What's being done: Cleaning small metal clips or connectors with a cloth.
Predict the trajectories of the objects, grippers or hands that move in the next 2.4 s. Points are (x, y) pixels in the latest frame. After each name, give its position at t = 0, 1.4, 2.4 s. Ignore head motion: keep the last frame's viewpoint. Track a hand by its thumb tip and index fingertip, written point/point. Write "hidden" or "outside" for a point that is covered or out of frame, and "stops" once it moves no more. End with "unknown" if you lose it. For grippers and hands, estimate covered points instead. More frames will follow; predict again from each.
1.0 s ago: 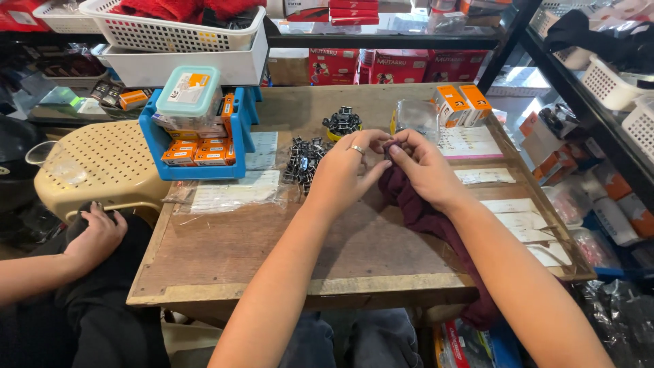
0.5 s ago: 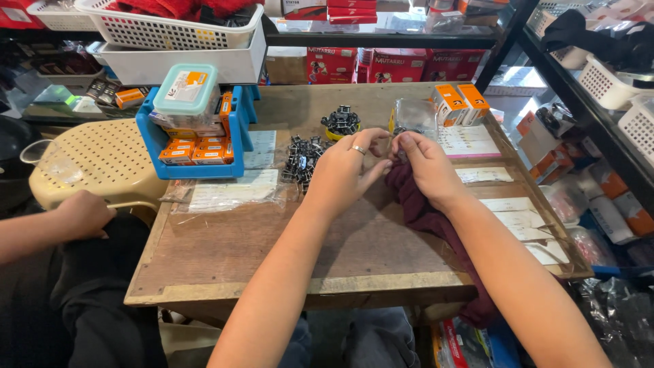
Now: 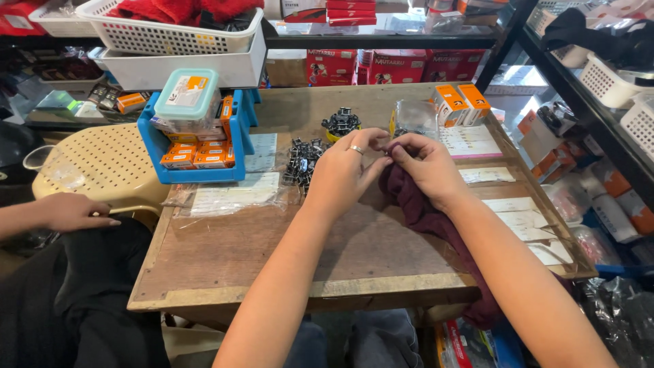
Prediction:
left hand: (385, 160)/(383, 135) (379, 165)/(381, 149) (384, 174)/(383, 148)

